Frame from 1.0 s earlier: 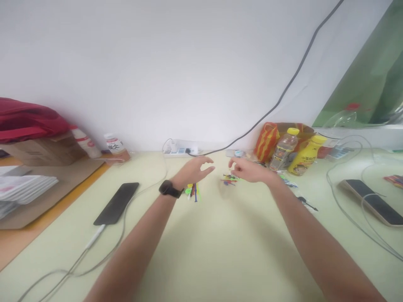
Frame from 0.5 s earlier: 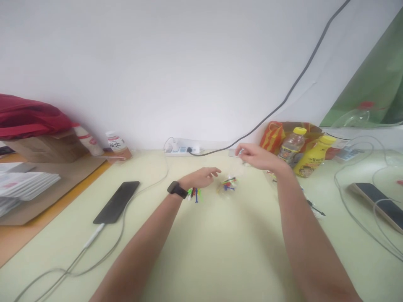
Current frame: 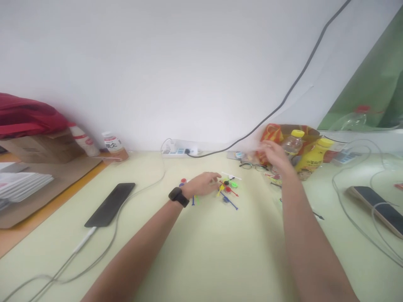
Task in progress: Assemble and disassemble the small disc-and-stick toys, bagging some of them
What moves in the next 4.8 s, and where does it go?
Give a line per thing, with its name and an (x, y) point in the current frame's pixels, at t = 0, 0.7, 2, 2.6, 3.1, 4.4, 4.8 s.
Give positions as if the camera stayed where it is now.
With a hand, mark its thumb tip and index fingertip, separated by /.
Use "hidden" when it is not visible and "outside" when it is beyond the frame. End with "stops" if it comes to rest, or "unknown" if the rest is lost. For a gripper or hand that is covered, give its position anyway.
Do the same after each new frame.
yellow plastic disc: (222, 187) hidden (209, 163) (206, 181) stops
black plastic disc: (226, 183) (226, 183) (226, 183) (227, 184) (228, 185) (210, 175) (211, 183)
yellow plastic stick: (220, 190) (220, 181) (210, 165) (214, 178) hidden hidden hidden
black plastic stick: (229, 180) (229, 180) (229, 180) (227, 182) (226, 183) (218, 166) (225, 179)
left hand: (221, 185)/(223, 179) (216, 183)/(216, 182) (210, 167)/(206, 169) (208, 184)/(205, 182) (202, 198)/(202, 180) (215, 180)/(210, 179) (213, 189)/(210, 188)
right hand: (265, 150)/(260, 146) (231, 188)/(227, 182) (208, 167)/(209, 168) (213, 179)/(212, 174) (232, 191)/(229, 186) (222, 173)/(217, 172) (230, 193)/(230, 188)

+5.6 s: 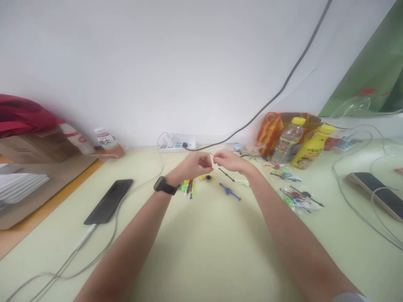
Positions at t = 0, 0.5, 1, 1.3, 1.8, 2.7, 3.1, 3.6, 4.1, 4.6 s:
red plastic disc: (210, 159) (209, 186) (204, 183) (200, 181) stops
blue plastic disc: (228, 191) (228, 191) (222, 173) (212, 158) (210, 154) (206, 184) (207, 181) stops
white plastic disc: (246, 182) (246, 182) (246, 182) (246, 182) (246, 182) (246, 182) (245, 180) (234, 163) (212, 155) (206, 173)
red plastic stick: (213, 159) (223, 177) stops
blue plastic stick: (230, 192) (231, 192) (220, 172) (213, 158) (213, 154) (221, 181) stops
white plastic stick: (241, 181) (241, 181) (241, 181) (241, 181) (241, 181) (241, 181) (240, 178) (235, 162) (213, 155) (217, 166)
left hand: (215, 172)/(212, 171) (210, 193)/(209, 190) (203, 184)/(207, 177) (215, 166)/(213, 158) (215, 162)/(212, 156) (206, 192)/(207, 188) (208, 185)/(211, 179) (202, 185)/(202, 175) (217, 164)/(213, 161) (212, 179)/(212, 178)
right hand: (216, 164)/(215, 168) (226, 195)/(231, 188) (221, 184)/(223, 176) (213, 165)/(213, 161) (213, 159)/(212, 157) (244, 183)/(243, 177) (247, 182)/(247, 180) (236, 167)/(236, 166) (214, 161)/(213, 160) (217, 168)/(215, 167)

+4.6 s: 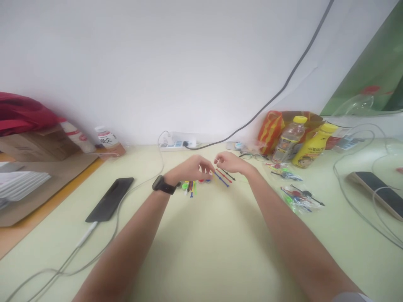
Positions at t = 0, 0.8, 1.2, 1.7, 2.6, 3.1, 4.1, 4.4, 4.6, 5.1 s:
white plastic disc: (207, 172) (200, 186) stops
green plastic disc: hidden (252, 183) (246, 171) (221, 162) (208, 187) stops
black plastic stick: (229, 175) (229, 175) (229, 175) (229, 175) hidden hidden (214, 188) stops
red plastic stick: (225, 177) (225, 177) (225, 177) (225, 177) hidden hidden (213, 185) stops
blue plastic stick: (222, 180) (222, 180) (222, 180) (222, 180) (222, 180) (218, 182) (211, 186) stops
green plastic stick: hidden (252, 183) (246, 171) (222, 165) (217, 177) (215, 175) (210, 188) stops
left hand: (212, 178)/(212, 177) (204, 184)/(205, 177) (206, 186)/(206, 179) (217, 167)/(216, 161) (210, 193)/(210, 189) (210, 186)/(211, 176) (186, 174)/(182, 172) (189, 176)/(185, 175) (191, 176)/(186, 175) (187, 175)/(185, 175)
right hand: (217, 167)/(215, 166) (252, 186)/(251, 181) (249, 179)/(247, 177) (225, 164)/(224, 163) (216, 174)/(217, 169) (215, 179)/(218, 173) (210, 179)/(211, 175) (209, 179)/(210, 175) (208, 180)/(209, 176) (212, 175)/(213, 173)

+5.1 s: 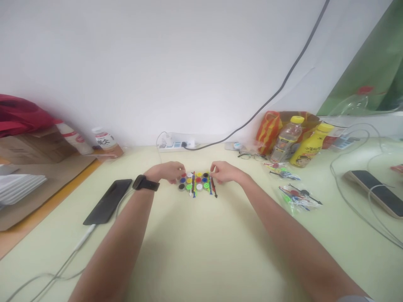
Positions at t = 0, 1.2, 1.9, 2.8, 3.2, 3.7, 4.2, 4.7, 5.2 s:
clear plastic bag: (283, 173) (281, 172) (248, 171) (255, 143) hidden hidden hidden hidden hidden
white plastic disc: hidden hidden hidden (228, 180) (229, 185) (220, 172) (214, 157) (216, 157) (218, 158)
white plastic stick: hidden hidden hidden hidden (234, 189) (223, 177) (216, 158) (218, 156) (220, 158)
left hand: (186, 176)/(184, 175) (198, 169)/(196, 168) (220, 175)/(219, 173) (229, 184)/(233, 178) (231, 189)/(233, 187) (219, 176)/(220, 171) (216, 164)/(211, 155) (219, 158)/(216, 156) (222, 162)/(218, 159)
right hand: (211, 175)/(212, 173) (280, 168)/(285, 170) (248, 161)/(252, 162) (264, 139)/(262, 136) (244, 154)/(241, 155) (238, 184)/(234, 181) (223, 162)/(212, 152) (215, 160)/(217, 159) (220, 163)/(219, 162)

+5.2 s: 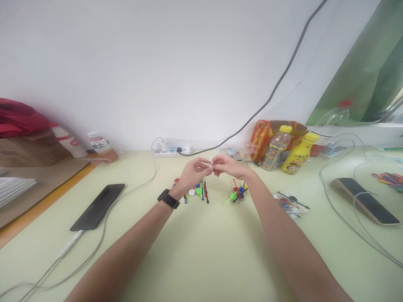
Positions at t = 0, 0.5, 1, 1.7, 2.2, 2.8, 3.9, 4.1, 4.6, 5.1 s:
white plastic disc: (211, 164) (218, 173) hidden hidden hidden hidden (212, 180) stops
white plastic stick: (212, 164) (223, 171) (226, 181) (226, 181) (226, 181) hidden hidden hidden hidden hidden
red plastic disc: (242, 190) (242, 190) (235, 187) (223, 161) (221, 163) (220, 178) stops
red plastic stick: (236, 184) (234, 187) (232, 190) (225, 161) (223, 159) (226, 175) (234, 178) stops
green plastic disc: (233, 196) (233, 196) (233, 196) (233, 196) (233, 196) (233, 196) (223, 163) (220, 166) (214, 187) (213, 185)
green plastic stick: (230, 200) (230, 200) (230, 200) (230, 200) (230, 200) (230, 200) (224, 162) (223, 167) (228, 180) (228, 180)
black plastic disc: (238, 194) (238, 194) (238, 194) (238, 194) (238, 194) (238, 194) (238, 194) (238, 194) (238, 194) (225, 172)
black plastic stick: (238, 191) (238, 191) (238, 191) (238, 191) (238, 191) (238, 191) (238, 191) (238, 191) (238, 191) (227, 174)
left hand: (214, 168)/(211, 165) (220, 177)/(219, 175) (214, 181)/(216, 176) (224, 165)/(225, 162) (225, 168)/(221, 169) (221, 181)/(221, 181) (228, 171)/(226, 167) (223, 175)/(221, 174) (216, 192)/(220, 186) (223, 178)/(222, 171)
right hand: (212, 169)/(212, 168) (225, 178)/(222, 174) (241, 191)/(236, 188) (224, 166)/(224, 163) (224, 165)/(223, 169) (234, 196)/(229, 191) (225, 167)/(226, 166) (226, 166)/(223, 168) (230, 187)/(233, 183) (227, 175)/(228, 174)

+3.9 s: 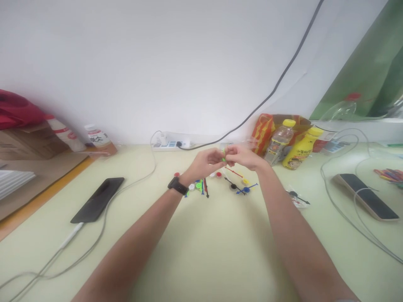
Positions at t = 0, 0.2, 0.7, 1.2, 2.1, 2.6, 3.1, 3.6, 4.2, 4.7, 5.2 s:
green plastic disc: (224, 157) (220, 161) (214, 182) stops
green plastic stick: (224, 156) (223, 162) (228, 174) stops
black plastic disc: (234, 186) (234, 186) (234, 186) (226, 166) (220, 183) stops
black plastic stick: (235, 186) (235, 186) (235, 186) (227, 168) (227, 175) stops
blue plastic disc: (246, 190) (246, 190) (246, 190) (246, 190) (246, 190) (246, 185) (223, 154) (218, 177) (219, 181) (216, 183) (212, 186)
blue plastic stick: (247, 189) (247, 189) (247, 189) (247, 189) (247, 189) (248, 186) (223, 157) (231, 161) (233, 177) stops
yellow plastic disc: (246, 181) (246, 181) (246, 181) (246, 181) (246, 181) (246, 181) (246, 181) (246, 181) (246, 181) (248, 181) (228, 157)
yellow plastic stick: (244, 180) (244, 180) (244, 180) (244, 180) (244, 180) (244, 180) (244, 180) (244, 180) (245, 179) (245, 179) (228, 157)
left hand: (228, 165)/(226, 161) (223, 169)/(221, 169) (216, 187)/(220, 180) (223, 173)/(222, 166) (224, 190)/(226, 184) (222, 165)/(224, 162) (227, 160)/(227, 156) (220, 183)/(222, 180) (214, 190)/(217, 183) (217, 187)/(219, 177) (227, 164)/(229, 156)
right hand: (225, 162)/(226, 160) (226, 161)/(223, 163) (230, 182)/(233, 178) (227, 170)/(228, 169) (234, 178)/(235, 174) (247, 190)/(244, 184) (227, 157)/(224, 156) (229, 166)/(228, 164) (221, 184)/(220, 181) (244, 180)/(246, 174) (230, 163)/(231, 160)

